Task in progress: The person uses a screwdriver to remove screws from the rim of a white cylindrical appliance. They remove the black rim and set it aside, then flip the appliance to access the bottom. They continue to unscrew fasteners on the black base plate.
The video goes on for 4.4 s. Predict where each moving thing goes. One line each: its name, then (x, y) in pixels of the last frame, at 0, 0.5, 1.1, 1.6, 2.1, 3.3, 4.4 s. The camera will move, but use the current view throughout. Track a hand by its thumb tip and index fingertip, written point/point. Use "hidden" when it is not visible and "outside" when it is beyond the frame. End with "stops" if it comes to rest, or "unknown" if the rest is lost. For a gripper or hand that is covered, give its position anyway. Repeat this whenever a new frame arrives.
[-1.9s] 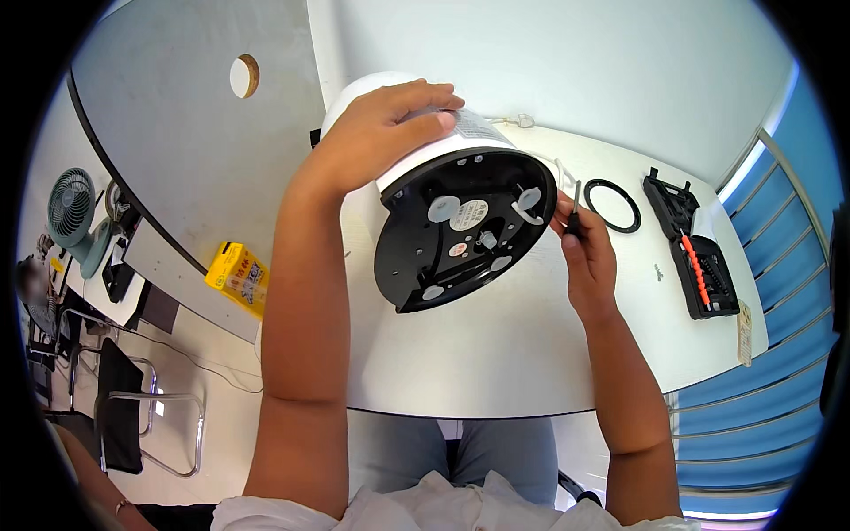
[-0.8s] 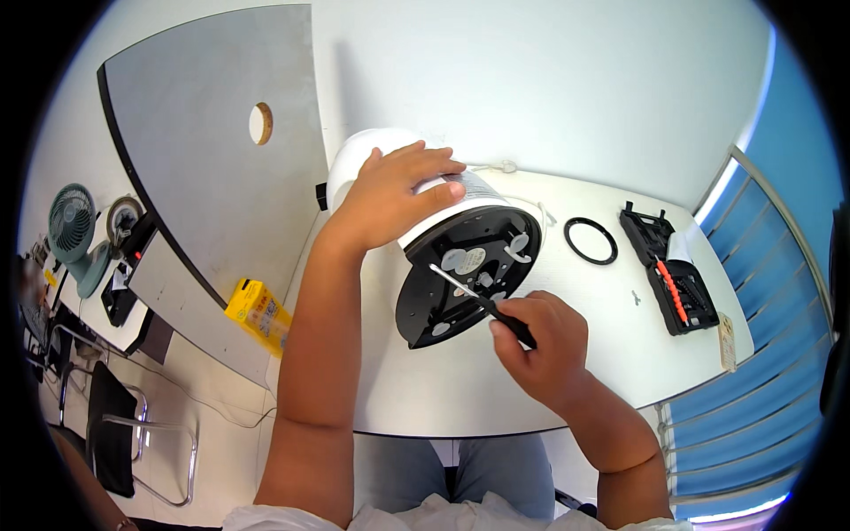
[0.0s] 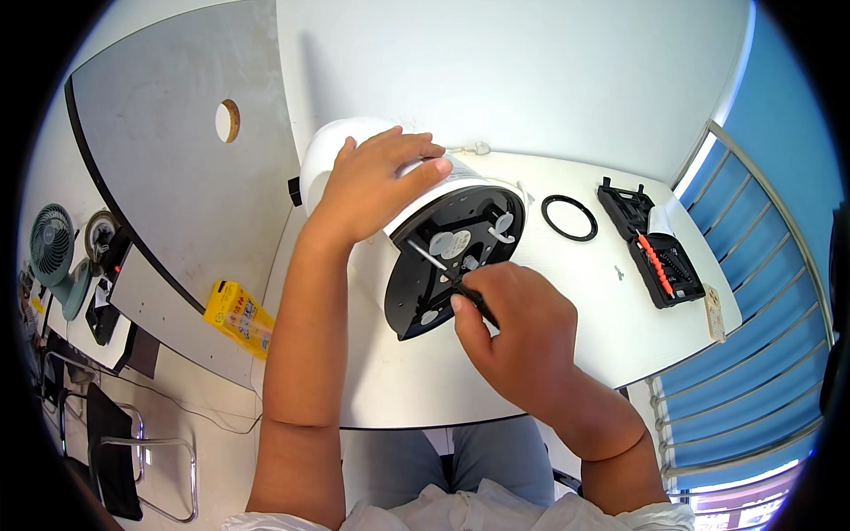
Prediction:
white cylindrical appliance with black base: (414, 224) (432, 229) (434, 232) (435, 231) stops
black-handled screwdriver: (460, 284) (502, 287) (497, 294) (482, 282) (490, 280) (506, 290) (505, 283)
left hand: (441, 166)/(431, 153) (474, 165)/(453, 158) (468, 165)/(446, 157) (469, 164)/(447, 156) (472, 159)/(447, 153) (472, 168)/(453, 155) (478, 174)/(454, 157)
right hand: (469, 295)/(479, 295) (513, 300)/(500, 295) (493, 280)/(493, 321) (478, 288)/(494, 316) (486, 294)/(507, 306) (500, 280)/(502, 321) (515, 308)/(524, 310)

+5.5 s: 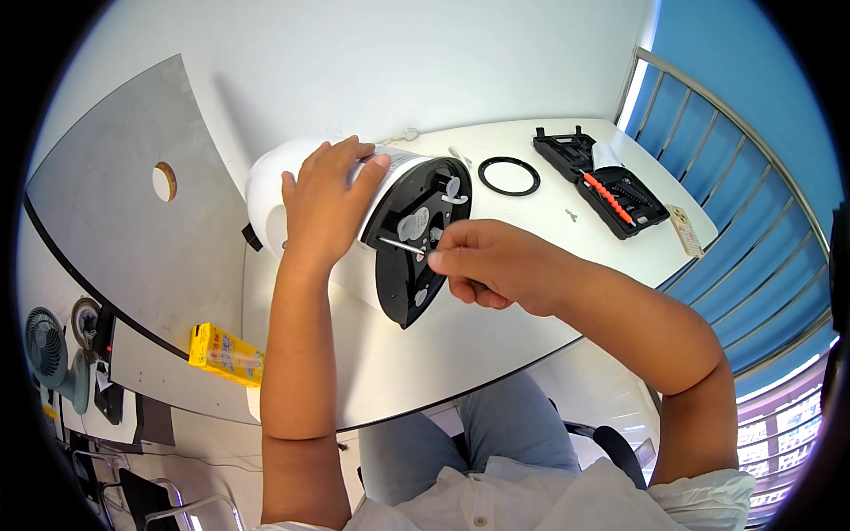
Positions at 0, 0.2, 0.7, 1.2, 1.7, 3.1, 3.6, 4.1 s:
black-handled screwdriver: (437, 258) (440, 252) (435, 260) (435, 255) (435, 254) (431, 265) (438, 262) (451, 220)
left hand: (378, 159)/(365, 153) (385, 160)/(365, 152) (380, 160)/(366, 154) (382, 160)/(366, 153) (382, 161)/(365, 153) (375, 158)/(365, 151) (375, 156)/(365, 151) (366, 172)/(352, 141)
right hand: (431, 259)/(452, 275) (433, 251)/(454, 264) (432, 260)/(451, 278) (441, 265)/(451, 250) (435, 256)/(456, 248) (446, 275)/(440, 260) (448, 275)/(446, 255) (459, 226)/(476, 240)

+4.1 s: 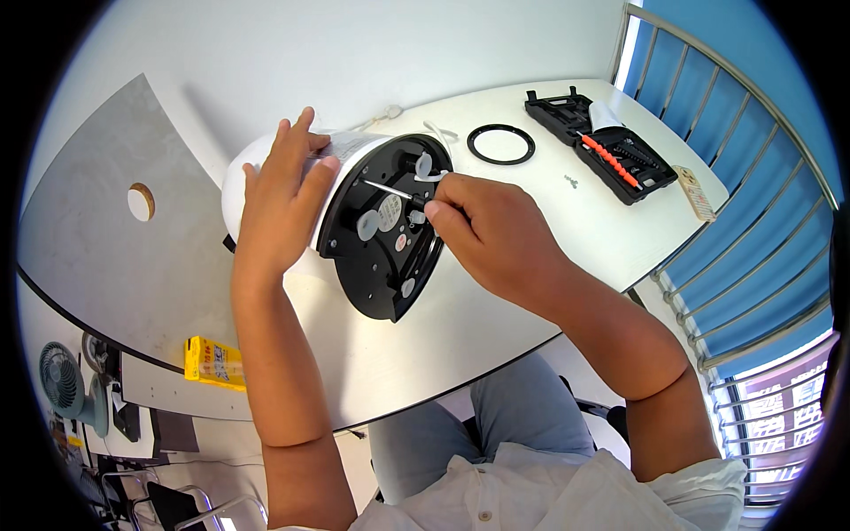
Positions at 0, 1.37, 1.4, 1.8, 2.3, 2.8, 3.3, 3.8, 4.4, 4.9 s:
left hand: (327, 161)/(313, 130) (330, 165)/(342, 140) stops
right hand: (432, 209)/(454, 221) (436, 217)/(442, 206) (436, 215)/(441, 205) (420, 201)/(445, 226) (414, 214)/(447, 215) (431, 213)/(441, 190) (432, 198)/(446, 191) (432, 202)/(449, 194) (433, 210)/(441, 188) (428, 216)/(445, 197)

